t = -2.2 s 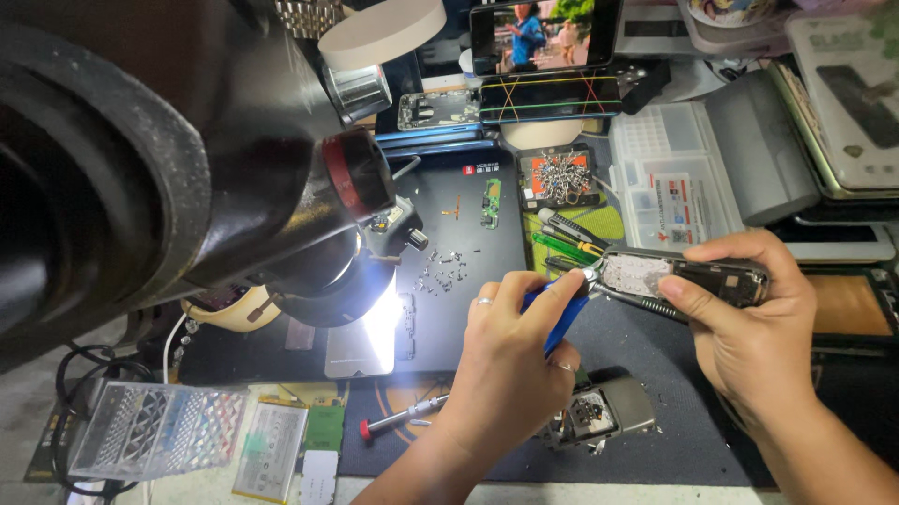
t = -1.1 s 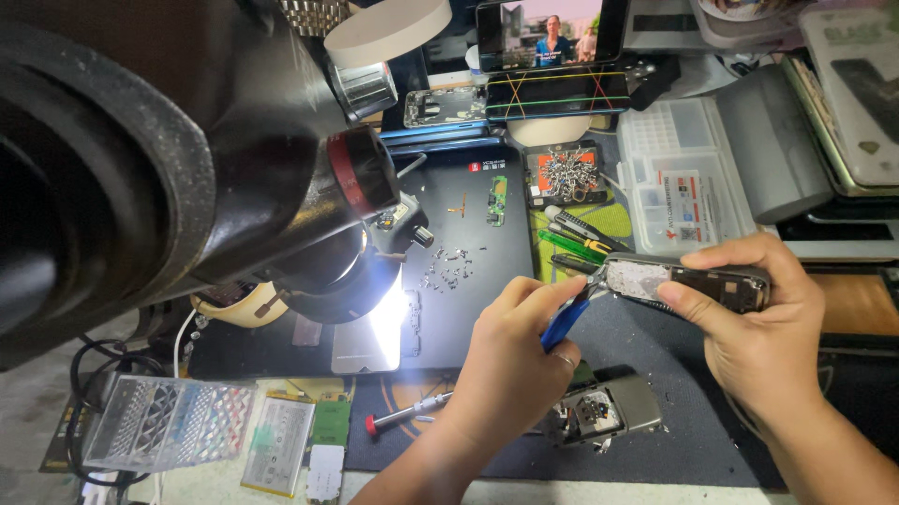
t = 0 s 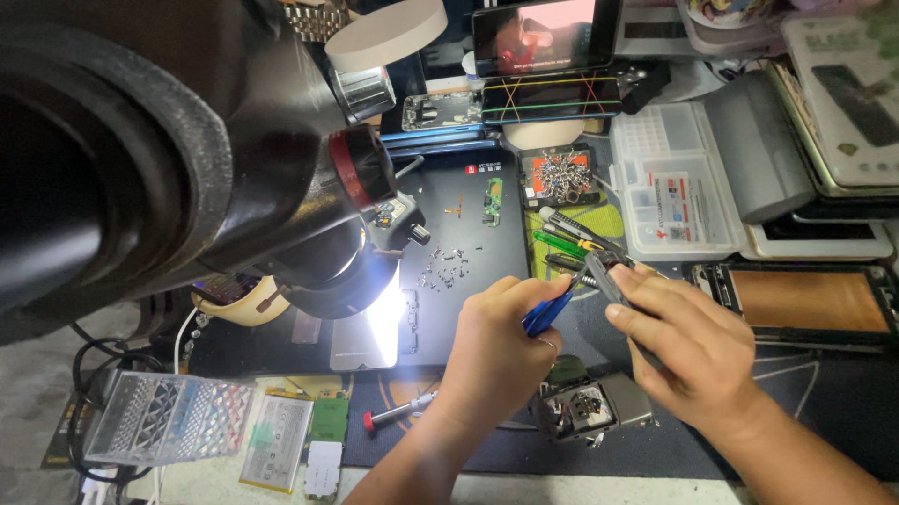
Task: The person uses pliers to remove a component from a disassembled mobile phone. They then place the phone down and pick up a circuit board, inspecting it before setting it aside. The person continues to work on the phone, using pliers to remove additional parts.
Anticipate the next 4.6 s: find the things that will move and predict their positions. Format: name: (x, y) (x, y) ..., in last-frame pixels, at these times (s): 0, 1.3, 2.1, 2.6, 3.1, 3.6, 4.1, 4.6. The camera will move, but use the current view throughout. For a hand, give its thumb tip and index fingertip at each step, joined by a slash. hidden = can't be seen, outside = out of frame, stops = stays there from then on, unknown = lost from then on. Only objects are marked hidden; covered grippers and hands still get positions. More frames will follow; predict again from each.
blue-handled cutting pliers: (551, 309) (557, 293) (550, 275) (542, 265) (570, 292) (575, 283) (573, 282) (575, 290)
disassembled phone with white keypad membrane: (622, 304) (680, 264) (706, 257) (712, 256) (714, 259) (712, 262) (708, 266) (695, 288)
left hand: (548, 328)/(564, 282) (554, 325)/(555, 295) (561, 318)/(536, 317) (552, 315)/(540, 308) (583, 322)/(547, 334) (593, 322)/(562, 308) (589, 318)/(558, 308) (589, 321)/(555, 326)
right hand: (629, 327)/(621, 306) (681, 259)/(697, 238) (705, 251)/(729, 227) (711, 250)/(738, 237) (712, 253)/(741, 242) (709, 265)/(736, 247) (704, 270)/(732, 251) (679, 290)/(718, 280)

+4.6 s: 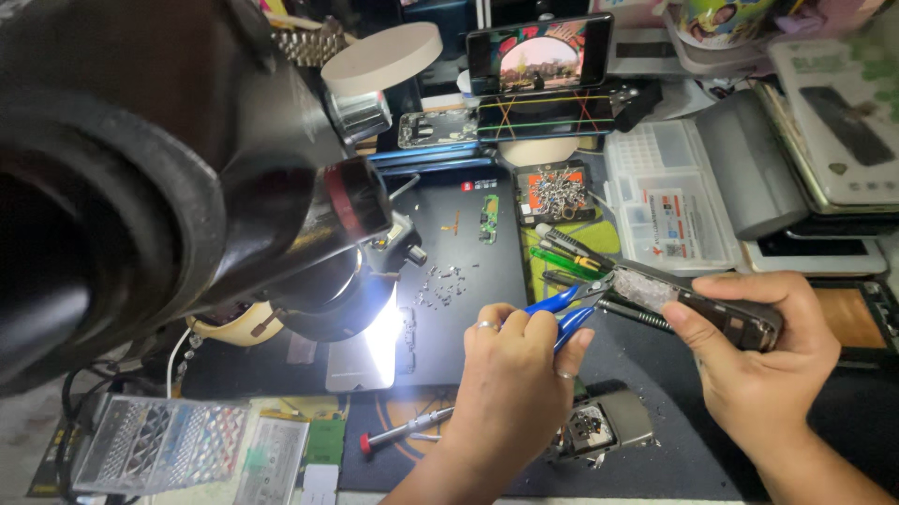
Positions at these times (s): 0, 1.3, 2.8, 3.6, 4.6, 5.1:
blue-handled cutting pliers: (572, 307) (568, 305) (563, 323) (566, 314) (564, 311) (553, 318)
disassembled phone with white keypad membrane: (691, 304) (686, 287) (665, 321) (693, 291) (689, 295) (667, 307)
left hand: (586, 339)/(553, 344) (581, 331)/(544, 341) (577, 338)/(540, 358) (575, 337)/(537, 349) (572, 348)/(532, 340) (568, 342)/(542, 344)
right hand: (675, 307)/(714, 297) (681, 293)/(711, 267) (648, 332)/(681, 319) (694, 291)/(719, 272) (677, 299)/(703, 270) (650, 314)/(678, 301)

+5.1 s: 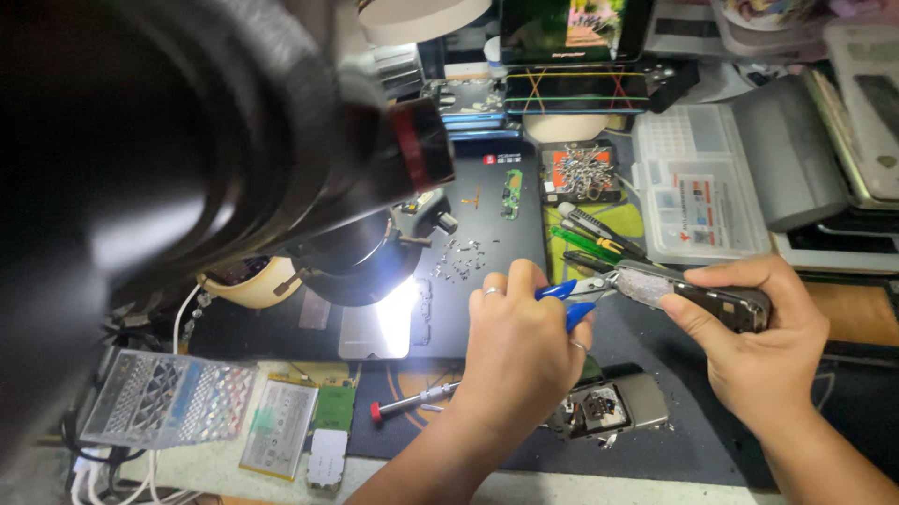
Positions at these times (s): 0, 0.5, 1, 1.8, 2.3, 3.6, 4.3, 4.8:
blue-handled cutting pliers: (572, 299) (572, 306) (574, 309) (589, 305) (587, 287) (587, 296) (571, 276) (580, 287)
disassembled phone with white keypad membrane: (688, 295) (668, 308) (683, 301) (708, 273) (709, 281) (695, 286) (647, 292) (656, 293)
left hand: (585, 324)/(558, 325) (590, 325)/(558, 332) (584, 326)/(558, 339) (612, 323)/(565, 342) (599, 318)/(579, 307) (597, 323)/(578, 320) (577, 313)/(564, 296) (589, 322)/(573, 311)
right hand: (670, 301)/(701, 289) (649, 310)/(675, 298) (665, 307)/(700, 295) (714, 274)/(737, 252) (707, 285)/(742, 263) (689, 296)/(729, 280) (679, 284)/(633, 249) (681, 261)/(634, 248)

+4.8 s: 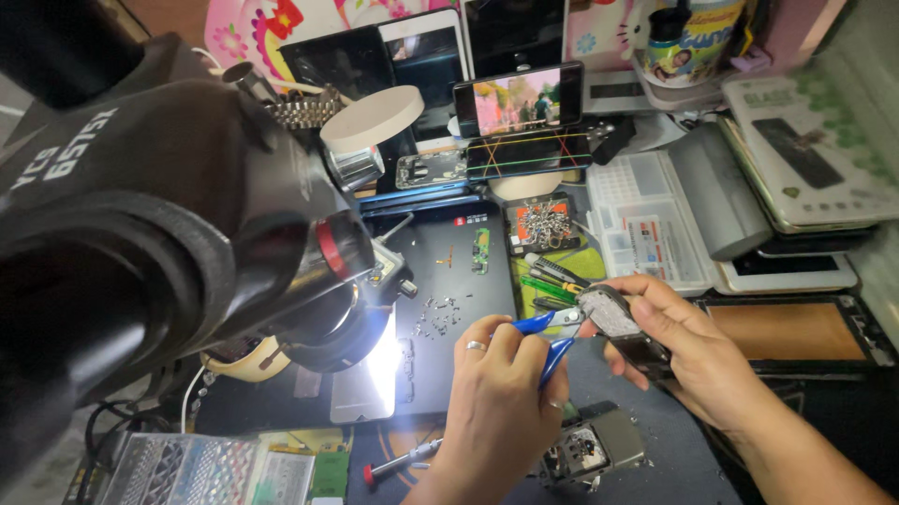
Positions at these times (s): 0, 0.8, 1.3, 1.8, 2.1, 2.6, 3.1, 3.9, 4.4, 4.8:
blue-handled cutting pliers: (548, 332) (556, 334) (557, 336) (554, 348) (555, 352) (552, 365) (556, 364) (551, 369) (562, 348) (567, 347)
disassembled phone with white keypad membrane: (625, 330) (621, 329) (617, 328) (616, 320) (607, 321) (600, 331) (601, 325) (624, 333) stops
left hand: (560, 365)/(544, 356) (567, 365)/(544, 364) (571, 367)/(546, 369) (571, 370)/(545, 378) (571, 373)/(543, 383) (572, 371)/(541, 393) (586, 371)/(543, 409) (553, 383)/(574, 368) (578, 395)/(555, 335) (578, 394)/(563, 317)
right hand: (641, 298)/(600, 289) (631, 298)/(601, 302) (628, 306)/(602, 309) (607, 332)/(595, 300) (604, 340)/(597, 303) (597, 352)/(591, 311) (609, 342)/(590, 307) (651, 296)/(607, 303) (648, 299)/(608, 303) (644, 304)/(611, 301)

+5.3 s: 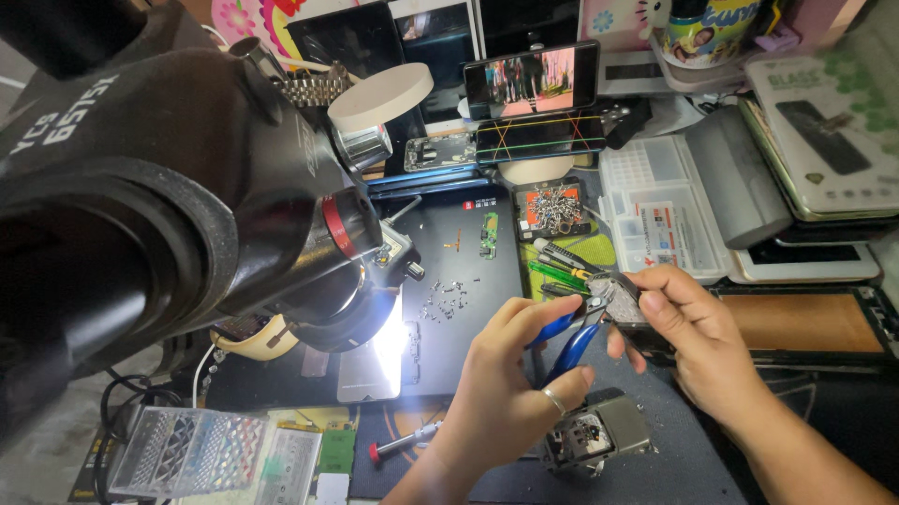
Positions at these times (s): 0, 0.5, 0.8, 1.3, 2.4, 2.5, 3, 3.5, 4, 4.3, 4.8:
blue-handled cutting pliers: (573, 330) (558, 338) (558, 341) (573, 361) (530, 325) (535, 335) (566, 332) (563, 314) stops
disassembled phone with white keypad membrane: (631, 314) (624, 306) (618, 305) (623, 312) (636, 323) (636, 324) (651, 319) (640, 317) stops
left hand: (586, 379)/(573, 304) (574, 368)/(569, 317) (576, 363)/(570, 328) (576, 358)/(601, 359) (530, 328)/(538, 319) (531, 329)/(542, 323) (571, 386)/(567, 341) (560, 355)/(572, 288) (567, 354)/(576, 290) (564, 351)/(574, 289) (564, 349)/(570, 285)
right hand: (650, 297)/(622, 289) (620, 320)/(613, 282) (616, 321)/(611, 284) (653, 324)/(622, 292) (665, 281)/(614, 284) (666, 284)/(617, 286) (688, 280)/(635, 282) (666, 279)/(622, 284) (667, 279)/(620, 281) (667, 280)/(620, 281) (662, 285)/(619, 294)

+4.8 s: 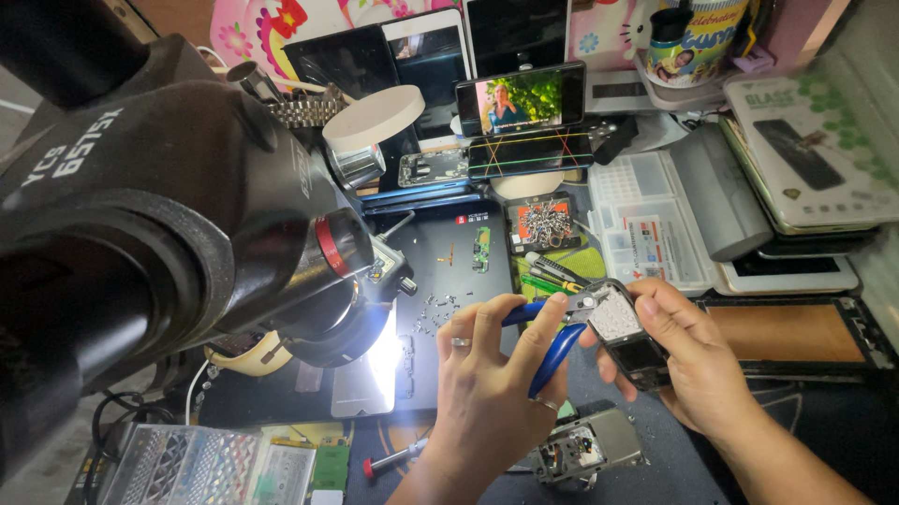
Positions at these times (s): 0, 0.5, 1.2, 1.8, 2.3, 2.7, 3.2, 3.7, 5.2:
blue-handled cutting pliers: (555, 327) (562, 338) (556, 345) (562, 348) (560, 334) (544, 329) (554, 330) stops
disassembled phone with white keypad membrane: (627, 332) (620, 321) (615, 315) (614, 304) (614, 297) (628, 329) stops
left hand: (556, 362)/(560, 299) (569, 377)/(557, 309) (559, 381)/(555, 312) (567, 377)/(562, 315) (555, 375)/(562, 309) (545, 355)/(547, 292) (554, 364)/(557, 298) stops
right hand: (651, 298)/(610, 306) (633, 313)/(605, 293) (621, 323)/(604, 296) (618, 323)/(614, 285) (623, 309)/(616, 290) (655, 286)/(606, 291) (651, 296)/(611, 303) (650, 298)/(613, 302) (651, 301)/(618, 300)

